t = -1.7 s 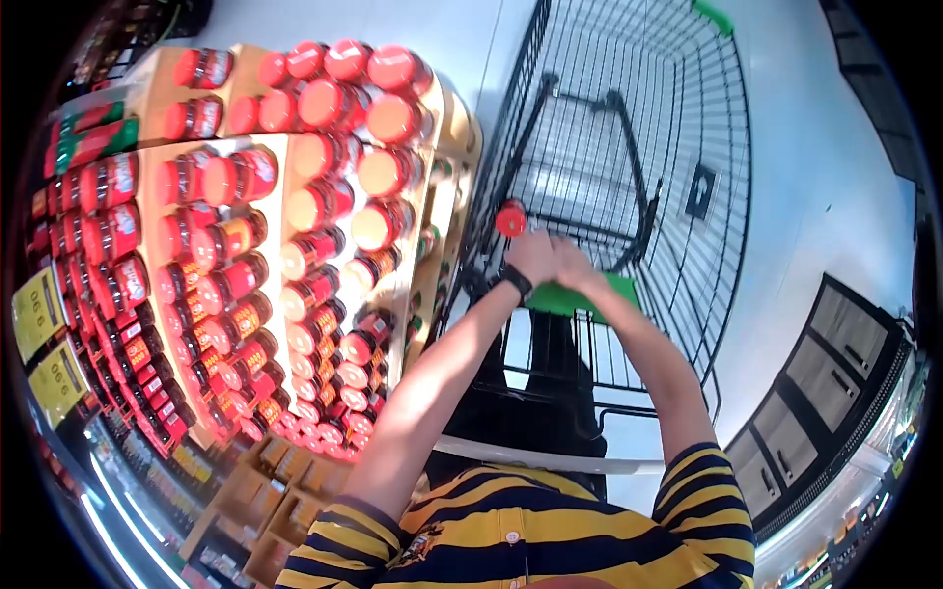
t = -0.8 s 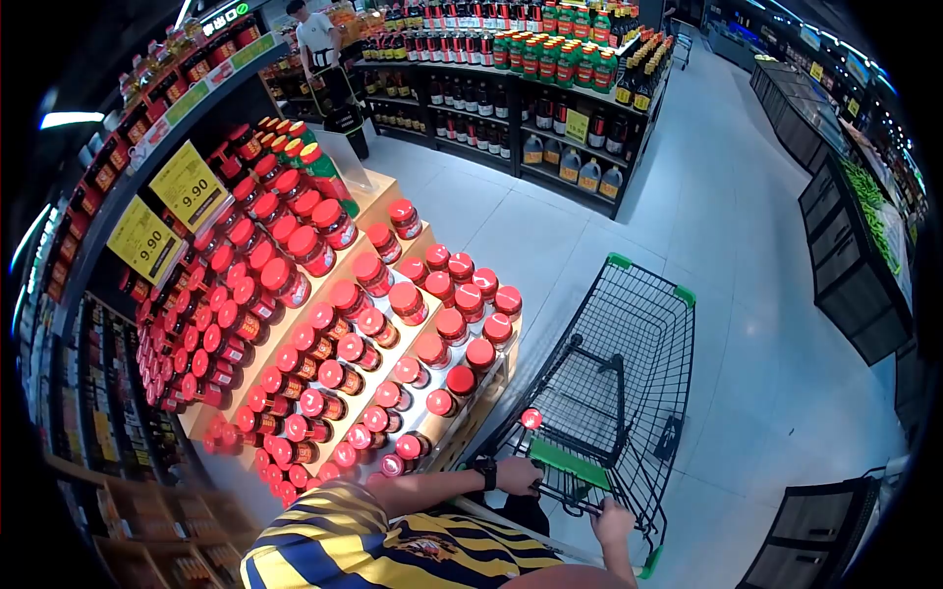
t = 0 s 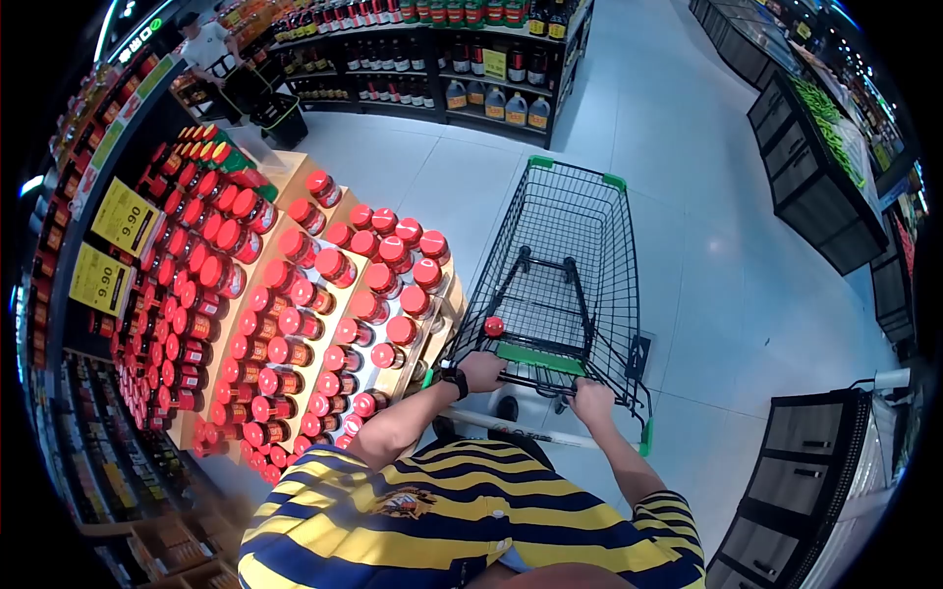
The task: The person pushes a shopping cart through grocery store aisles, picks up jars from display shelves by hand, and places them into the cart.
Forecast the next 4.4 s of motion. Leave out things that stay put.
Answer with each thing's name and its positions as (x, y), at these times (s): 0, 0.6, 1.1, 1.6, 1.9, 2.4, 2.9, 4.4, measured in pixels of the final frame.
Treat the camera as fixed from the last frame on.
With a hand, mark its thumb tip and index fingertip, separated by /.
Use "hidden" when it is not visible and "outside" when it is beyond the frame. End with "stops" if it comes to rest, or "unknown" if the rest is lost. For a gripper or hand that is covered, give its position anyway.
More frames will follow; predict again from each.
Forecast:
black wire shopping cart with green trim: (560, 283) (561, 284) (563, 291) (564, 296) (564, 300) (553, 314) (531, 349) (549, 427)
left hand: (503, 384)/(496, 374) (505, 374)/(499, 365) (501, 374)/(496, 365) (502, 381)/(491, 370) (498, 383)/(490, 373) (491, 399)/(484, 388) (471, 439)/(463, 428) (474, 492)/(472, 480)
right hand: (569, 396)/(581, 391) (567, 387)/(580, 382) (568, 390)/(579, 385) (565, 396)/(576, 393) (564, 398)/(575, 396) (557, 418)/(567, 413) (537, 456)/(549, 454) (543, 505)/(552, 503)

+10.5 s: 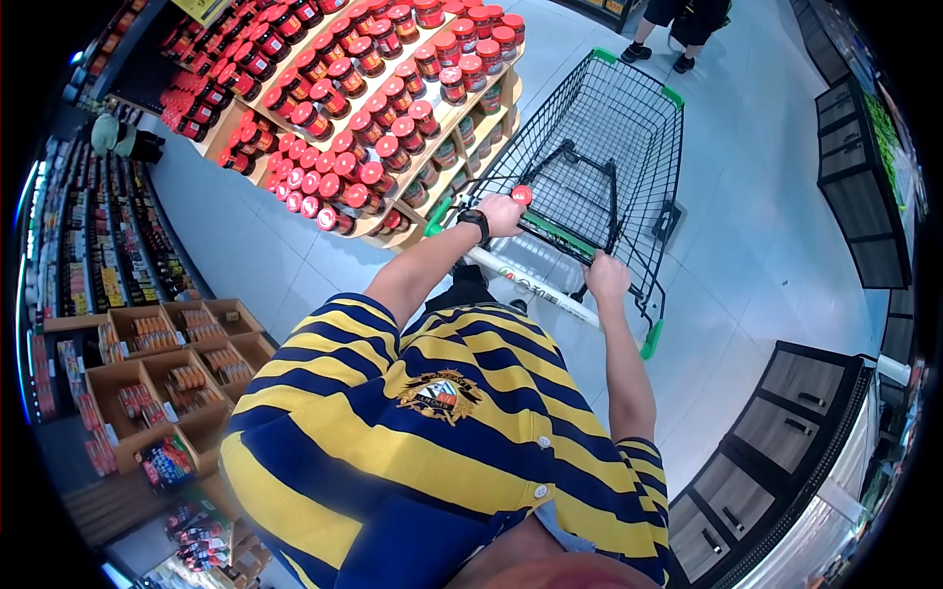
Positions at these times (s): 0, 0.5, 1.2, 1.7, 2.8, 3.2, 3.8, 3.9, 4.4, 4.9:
black wire shopping cart with green trim: (592, 165) (595, 157) (596, 150) (592, 133) (595, 84) (601, 72) (607, 44) (604, 41) (592, 25) (571, 5)
left hand: (518, 231)/(512, 219) (518, 221)/(514, 210) (528, 209)/(519, 199) (528, 187)/(521, 179) (556, 121)/(552, 118) (563, 108)/(559, 103) (585, 74)/(580, 72) (588, 67)/(582, 64) (592, 44)/(583, 44) (580, 24)/(569, 23)
right hand: (585, 265)/(597, 263) (586, 255)/(598, 254) (597, 244)/(604, 242) (597, 217)/(607, 214) (617, 153)/(625, 150) (624, 139)/(631, 135) (643, 92)/(649, 88) (644, 88)/(650, 85) (640, 61)/(644, 59) (624, 32)/(626, 29)

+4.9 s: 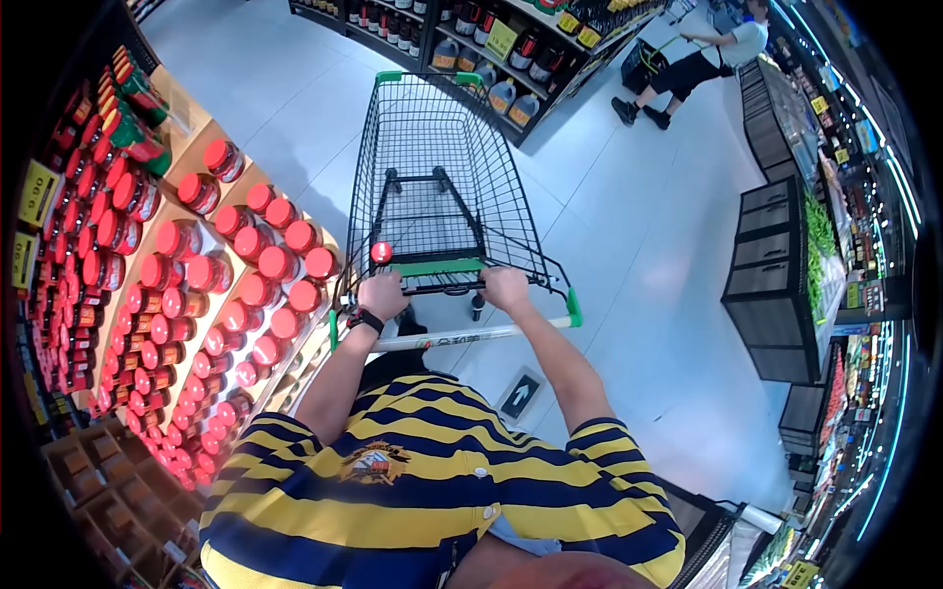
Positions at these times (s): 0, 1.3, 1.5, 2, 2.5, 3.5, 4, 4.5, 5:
black wire shopping cart with green trim: (432, 188) (407, 160) (405, 159) (398, 151) (354, 155) (343, 176) stops
red-lidded sauce jar: (321, 265) (321, 265) (321, 265) (321, 265) (319, 274) (324, 275) (324, 280) (300, 272) (365, 159)
left hand: (411, 290)/(396, 284) (403, 225)/(390, 221) (402, 220)/(389, 219) (402, 211)/(388, 209) (325, 273)/(328, 283) (323, 284)/(332, 279) (327, 288)/(331, 285) (296, 259)/(296, 265) (368, 146)/(358, 154)
right hand: (482, 287)/(488, 280) (465, 202)/(467, 195) (461, 194)/(465, 188) (457, 178)/(456, 171) (368, 177)/(359, 163) (335, 285)/(316, 274) (335, 289)/(315, 282) (304, 260)/(288, 252) (367, 154)/(361, 140)

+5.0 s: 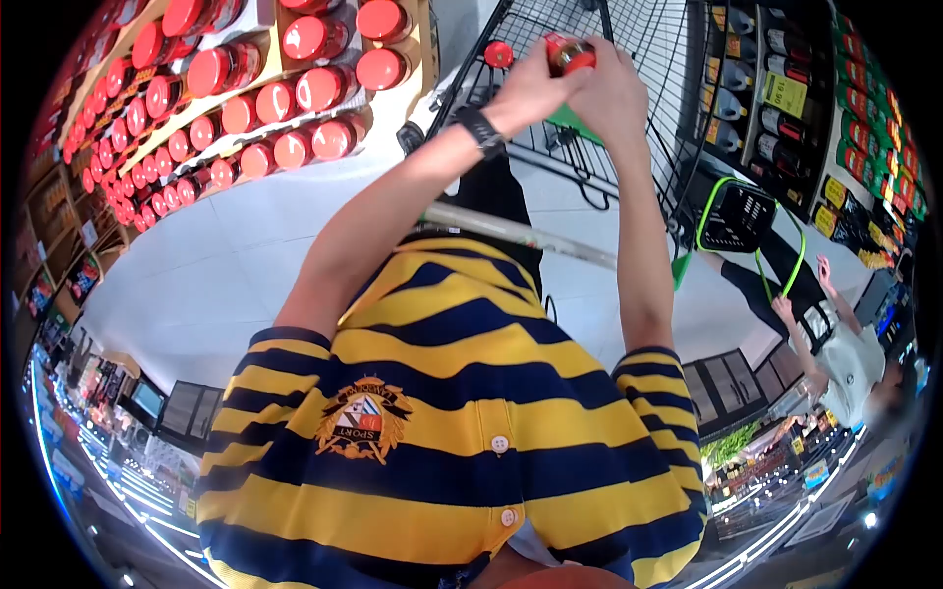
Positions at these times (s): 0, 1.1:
red-lidded sauce jar: (569, 56) (525, 54)
left hand: (589, 75)/(567, 51) (544, 60)/(532, 70)
right hand: (574, 72)/(591, 44) (529, 62)/(535, 51)

